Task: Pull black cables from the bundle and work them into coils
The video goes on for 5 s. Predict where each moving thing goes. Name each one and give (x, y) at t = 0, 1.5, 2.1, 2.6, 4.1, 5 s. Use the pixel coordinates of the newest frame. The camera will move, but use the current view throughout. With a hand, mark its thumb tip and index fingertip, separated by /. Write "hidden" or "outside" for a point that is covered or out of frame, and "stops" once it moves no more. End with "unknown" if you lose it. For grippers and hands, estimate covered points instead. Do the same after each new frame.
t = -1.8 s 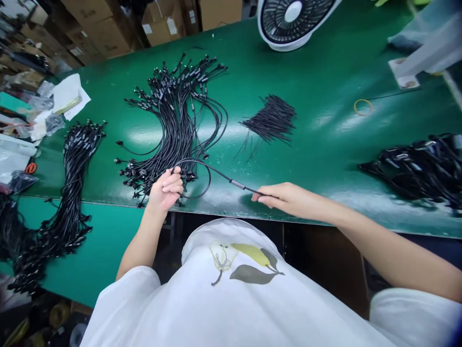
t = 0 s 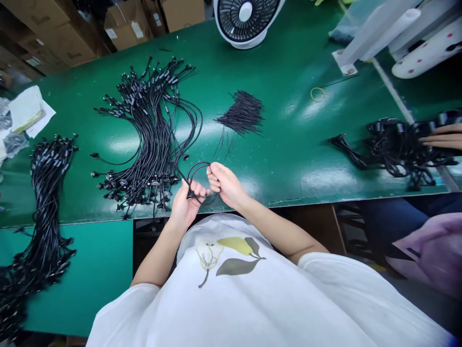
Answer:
black cable: (199, 179) (211, 178) (217, 185) (220, 191) (206, 171) (219, 191)
left hand: (183, 176)/(191, 192) (209, 187)/(213, 192) (224, 193)/(220, 202) (224, 186)/(227, 196) (210, 173)/(209, 178) (220, 195)/(214, 197)
right hand: (210, 164)/(209, 174) (208, 157)/(208, 165) (209, 157)/(213, 167) (213, 153)/(218, 164) (266, 142)/(268, 140) (216, 197)/(219, 197)

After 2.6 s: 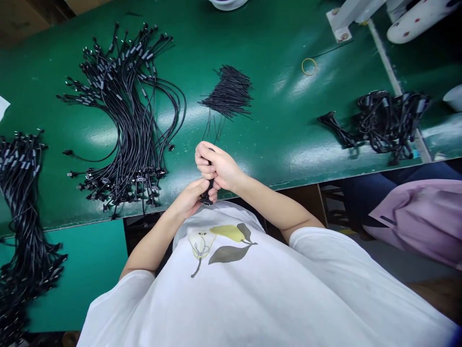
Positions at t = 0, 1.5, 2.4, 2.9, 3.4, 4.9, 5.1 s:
black cable: (207, 185) (192, 163) (207, 182) (203, 181) (194, 163) stops
left hand: (211, 179)/(215, 188) (196, 165)/(197, 170) (209, 188)/(203, 189) (202, 177)/(203, 182) (198, 180)/(204, 183) (190, 165)/(185, 154) (188, 157)/(186, 158)
right hand: (196, 144)/(203, 155) (255, 125)/(256, 122) (205, 189)/(208, 188) (204, 180)/(207, 181) (197, 168)/(201, 175) (206, 170)/(199, 159) (207, 169)/(201, 156)

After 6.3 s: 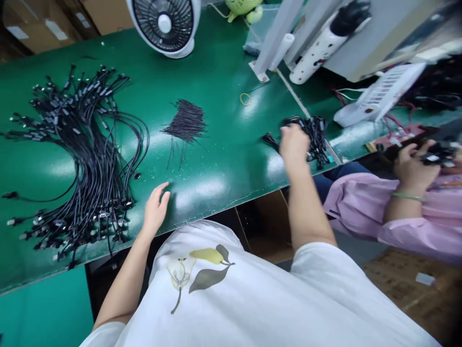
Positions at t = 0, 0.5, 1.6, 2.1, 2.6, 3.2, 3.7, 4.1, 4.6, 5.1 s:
black cable: hidden hidden (28, 182) (139, 188) (145, 206) (131, 179) (133, 184) (146, 197) (151, 199) (166, 200)
left hand: (169, 192)/(170, 183) (110, 202)/(106, 197) (22, 267)/(35, 261) (102, 256)/(110, 263) (146, 220)/(159, 219) (79, 204)/(90, 194) (109, 196)/(124, 194) (134, 196)/(141, 206) (146, 205)/(153, 216) (166, 209)/(170, 201)
right hand: (281, 126)/(279, 135) (255, 132)/(258, 127) (8, 112)/(23, 113) (185, 141)/(183, 132) (161, 214)/(169, 211) (200, 169)/(196, 168) (185, 199)/(192, 200) (155, 181)/(160, 191) (153, 186)/(163, 194) (154, 189)/(161, 188)

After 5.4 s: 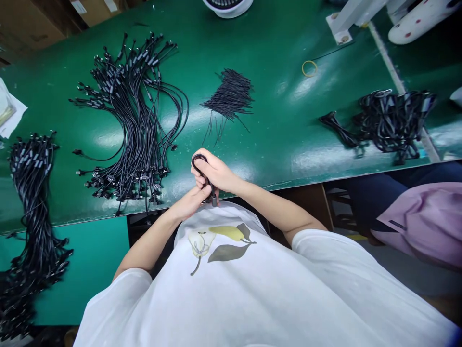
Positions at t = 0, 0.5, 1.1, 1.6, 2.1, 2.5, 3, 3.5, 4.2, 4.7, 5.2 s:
black cable: (206, 178) (211, 176) (216, 177) (190, 159) (203, 166) (216, 196) (217, 199) (218, 204) (218, 209) (219, 205) (219, 210)
left hand: (210, 186)/(215, 195) (221, 191)/(218, 202) (215, 178)/(226, 189) (198, 158)/(202, 165) (214, 171)/(211, 176) (221, 203)/(221, 200) (224, 206)/(225, 204) (214, 199)/(222, 203) (220, 199)/(227, 212) (228, 210)/(227, 214) (224, 202)/(227, 208)
right hand: (192, 161)/(194, 164) (197, 156)/(201, 162) (198, 151)/(204, 163) (206, 174)/(197, 172) (209, 175)/(197, 172) (221, 193)/(226, 189) (222, 192)/(227, 191) (223, 189)/(228, 189) (224, 203)/(227, 195) (228, 205)/(228, 203) (224, 200)/(229, 199)

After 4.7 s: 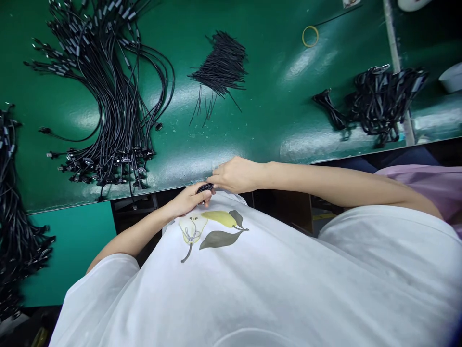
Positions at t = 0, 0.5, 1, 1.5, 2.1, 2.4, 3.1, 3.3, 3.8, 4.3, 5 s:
black cable: (206, 188) (205, 192) (176, 144) (173, 141) (176, 145) (174, 143) (182, 148) (189, 150) (183, 139) (177, 135) (189, 155)
left hand: (214, 193)/(214, 196) (209, 184)/(213, 190) (178, 146)/(180, 152) (177, 145)/(182, 148) (168, 147)/(186, 153) (181, 153)/(187, 156) (193, 162)/(196, 153) (203, 167)/(196, 149) (193, 153)/(184, 141) (180, 140)/(187, 142) (196, 158)/(199, 159)
right hand: (214, 187)/(215, 185) (211, 183)/(216, 181) (188, 166)/(187, 156) (185, 161)/(190, 155) (179, 169)/(184, 162) (181, 171)/(183, 161) (193, 162)/(181, 158) (190, 155)/(190, 156) (183, 154)/(184, 152) (182, 152)/(185, 147) (192, 132)/(178, 122)

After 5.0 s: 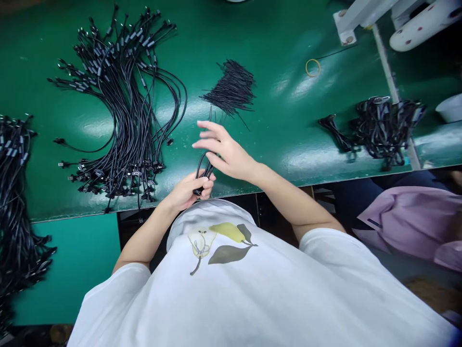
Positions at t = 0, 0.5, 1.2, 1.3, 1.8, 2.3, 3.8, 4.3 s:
black cable: (203, 173) (210, 190) (213, 183) (212, 181) (194, 156) (199, 158) (190, 167) (193, 167)
black twist tie: (243, 121) (243, 121) (243, 121) (243, 121) (246, 127) (224, 146) hidden (186, 172)
left hand: (210, 178)/(211, 178) (211, 195)/(215, 199) (217, 184)/(215, 192) (216, 178)/(217, 187) (193, 160)/(194, 169) (201, 161)/(203, 171) (192, 171)/(196, 176) (193, 172)/(195, 169)
right hand: (206, 152)/(194, 143) (215, 195)/(220, 188) (218, 179)/(220, 181) (214, 179)/(220, 183) (248, 127)/(248, 126) (230, 153)/(226, 150) (225, 152)/(215, 154) (198, 176)/(195, 179)

